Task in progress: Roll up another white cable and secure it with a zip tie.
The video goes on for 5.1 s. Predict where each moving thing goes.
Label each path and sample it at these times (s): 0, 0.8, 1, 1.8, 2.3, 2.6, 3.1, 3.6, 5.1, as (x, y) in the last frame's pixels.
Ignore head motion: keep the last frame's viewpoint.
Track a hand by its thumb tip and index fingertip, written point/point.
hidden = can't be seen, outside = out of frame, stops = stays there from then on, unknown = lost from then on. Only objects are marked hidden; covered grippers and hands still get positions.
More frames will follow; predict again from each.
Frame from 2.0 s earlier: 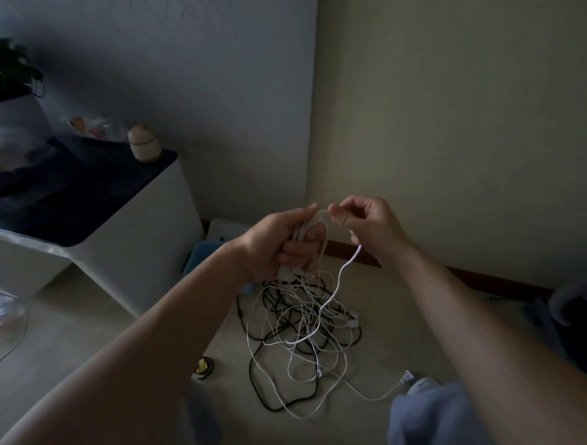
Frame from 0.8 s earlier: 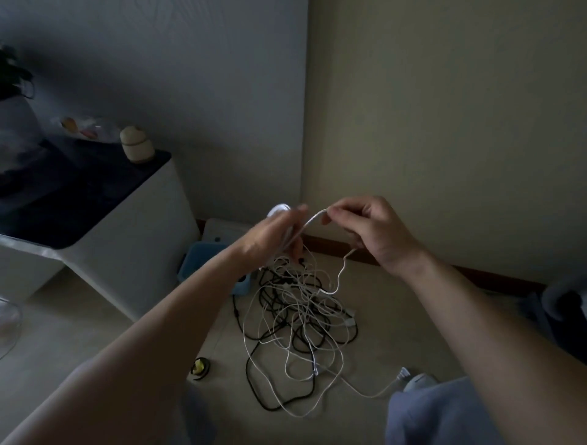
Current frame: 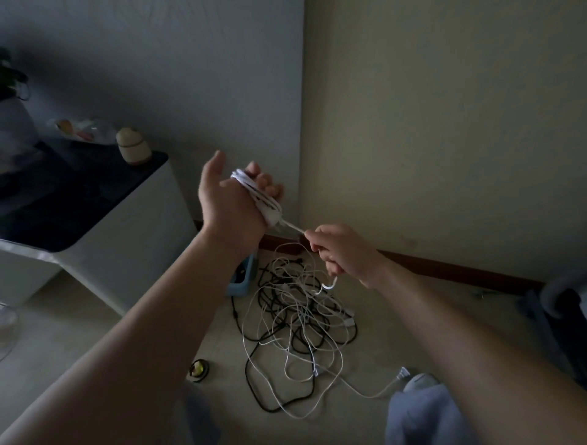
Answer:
white cable with plug and socket: (264, 202) (315, 248) (311, 240) (278, 228) (319, 244) (266, 197) (268, 216) (320, 236) (281, 208)
left hand: (225, 153)/(255, 173) (330, 216)/(328, 258) (310, 192)/(305, 220) (281, 181)/(300, 220) (321, 203)/(306, 228) (243, 143)/(245, 164) (259, 172)/(285, 194) (327, 208)/(316, 239) (276, 163)/(287, 177)
right hand: (306, 233)/(316, 250) (325, 215)/(332, 218) (324, 231)/(330, 243) (310, 222)/(302, 220) (329, 213)/(337, 229) (325, 232)/(334, 256) (312, 221)/(314, 235) (326, 200)/(338, 216) (318, 224)/(324, 248)

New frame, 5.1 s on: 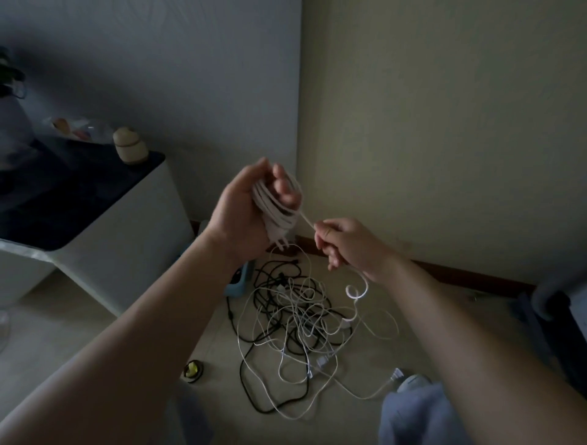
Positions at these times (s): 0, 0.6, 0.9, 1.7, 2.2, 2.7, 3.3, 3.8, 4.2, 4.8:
white cable with plug and socket: (276, 209) (273, 220) (300, 250) (219, 181) (302, 242) (252, 201) (282, 231) (286, 216) (258, 200) (302, 253)
left hand: (272, 164)/(282, 178) (280, 186)/(295, 231) (328, 221)/(319, 257) (239, 167)/(260, 168) (321, 222)/(313, 252) (220, 156)/(249, 178) (290, 198)/(304, 241) (276, 175)/(277, 202) (263, 170)/(281, 184) (327, 241)/(311, 266)
right hand: (313, 225)/(319, 249) (310, 212)/(315, 234) (333, 199)/(343, 217) (298, 234)/(296, 253) (328, 202)/(334, 214) (308, 246)/(307, 269) (305, 222)/(303, 222) (328, 219)/(323, 231) (303, 240)/(304, 247) (335, 196)/(343, 212)

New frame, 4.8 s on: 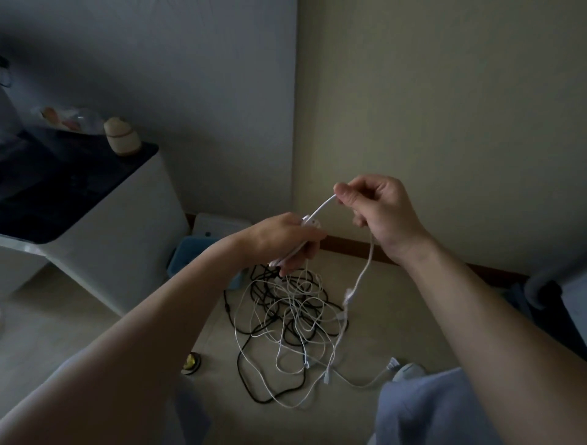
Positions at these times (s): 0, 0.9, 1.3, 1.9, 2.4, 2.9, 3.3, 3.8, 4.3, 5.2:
white cable with plug and socket: (299, 243) (252, 181) (304, 230) (255, 185) (281, 195) (306, 229) (257, 191) (266, 186) (311, 223) (274, 252)
left hand: (325, 231)/(309, 257) (295, 189)/(280, 219) (325, 220)/(311, 241) (235, 145)/(275, 153) (337, 218)/(298, 232) (332, 208)/(303, 232) (232, 139)/(247, 169) (311, 201)/(298, 224) (332, 219)/(305, 251) (290, 213)/(293, 257)
right hand: (333, 185)/(341, 202) (320, 200)/(323, 214) (339, 181)/(340, 199) (309, 228)/(303, 246) (329, 198)/(327, 219) (343, 184)/(348, 211) (322, 219)/(322, 239) (310, 221)/(302, 235) (330, 210)/(329, 211) (289, 195)/(285, 226)

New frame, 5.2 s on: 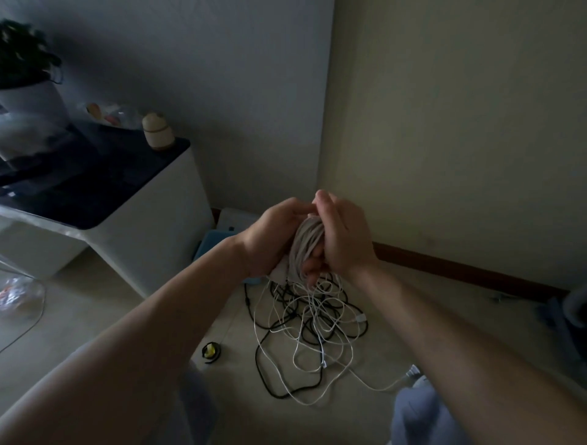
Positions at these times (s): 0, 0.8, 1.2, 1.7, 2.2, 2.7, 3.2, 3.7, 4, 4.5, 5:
white cable with plug and socket: (304, 248) (313, 238) (293, 238) (240, 261) (231, 305) (237, 322) (260, 302) (298, 269) (312, 264) (320, 224) (328, 227)
yellow cable tie: (209, 350) (209, 350) (209, 350) (209, 350) (209, 350) (213, 333) (218, 313) (261, 239) (284, 229) (303, 195) (296, 197)
left hand: (321, 211)/(323, 254) (297, 196)/(305, 219) (306, 240)/(295, 244) (201, 279)/(206, 285) (200, 345)/(203, 340) (208, 348)/(205, 348) (228, 305)/(225, 306) (269, 220)/(265, 222) (277, 217)/(281, 213) (289, 209)/(289, 191) (296, 207)/(290, 196)
right hand: (321, 193)/(315, 222) (333, 179)/(336, 216) (317, 183)/(317, 222) (251, 218)/(251, 242) (239, 273)/(239, 288) (244, 293)/(244, 306) (263, 269)/(265, 285) (267, 224)/(277, 238) (281, 214)/(295, 229) (311, 182)/(316, 199) (304, 185)/(295, 197)

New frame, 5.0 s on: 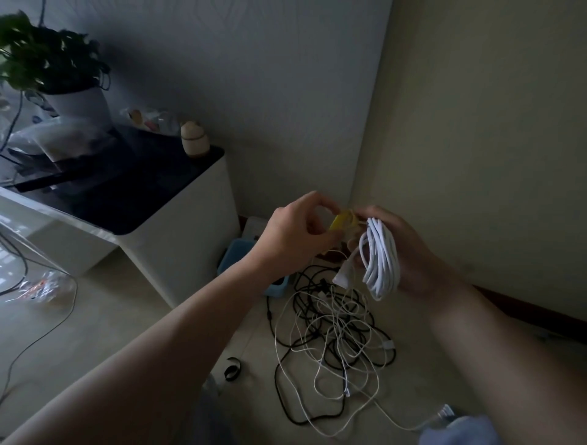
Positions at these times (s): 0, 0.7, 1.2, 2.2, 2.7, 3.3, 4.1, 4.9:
white cable with plug and socket: (377, 258) (360, 261) (343, 257) (347, 260) (350, 263) (352, 260) (350, 258) (343, 270)
yellow cable tie: (342, 222) (332, 215) (328, 215) (340, 235) (347, 237) (352, 235) (349, 229) (340, 242)
left hand: (341, 232)/(335, 220) (320, 210)/(325, 218) (327, 218)/(333, 228) (333, 236)/(340, 243) (341, 237)/(348, 246) (369, 261)/(351, 240) (360, 236)/(344, 230) (335, 224)/(334, 228)
right hand: (352, 210)/(343, 223) (355, 204)/(361, 227) (360, 201)/(360, 228) (370, 205)/(364, 240) (375, 207)/(373, 243) (381, 204)/(378, 238) (373, 205)/(367, 236) (329, 214)/(341, 226)

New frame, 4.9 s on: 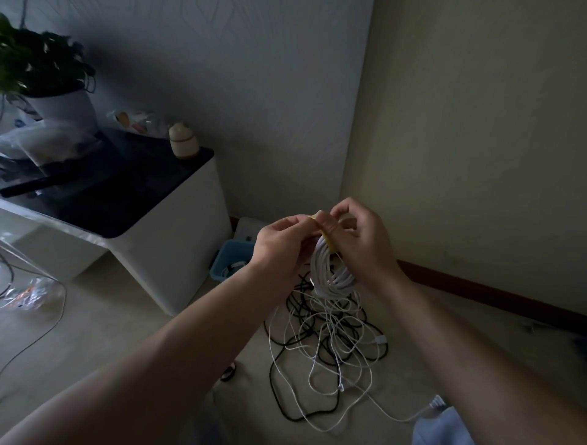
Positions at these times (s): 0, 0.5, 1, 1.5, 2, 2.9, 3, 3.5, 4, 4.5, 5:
white cable with plug and socket: (331, 265) (346, 262) (349, 262) (349, 258) (357, 257) (353, 263) (353, 264) (348, 266) (340, 264) (342, 265) (335, 267)
yellow cable tie: (327, 238) (326, 218) (330, 214) (335, 209) (340, 207) (336, 213) (336, 214) (330, 215) (325, 213) (328, 219) (321, 224)
left hand: (322, 221)/(322, 225) (318, 227)/(333, 222) (332, 218)/(334, 217) (333, 214)/(328, 215) (343, 218)/(335, 210) (338, 227)/(321, 205) (339, 227)/(322, 206) (330, 220)/(327, 205) (323, 212)/(311, 204) (326, 218)/(321, 211) (313, 212)/(314, 213)
right hand: (316, 211)/(329, 223) (330, 215)/(330, 220) (335, 213)/(335, 218) (343, 205)/(337, 219) (343, 203)/(321, 220) (341, 208)/(346, 230) (340, 209)/(347, 233) (331, 212)/(335, 233) (328, 210)/(335, 229) (327, 215)/(331, 231) (322, 222)/(319, 220)

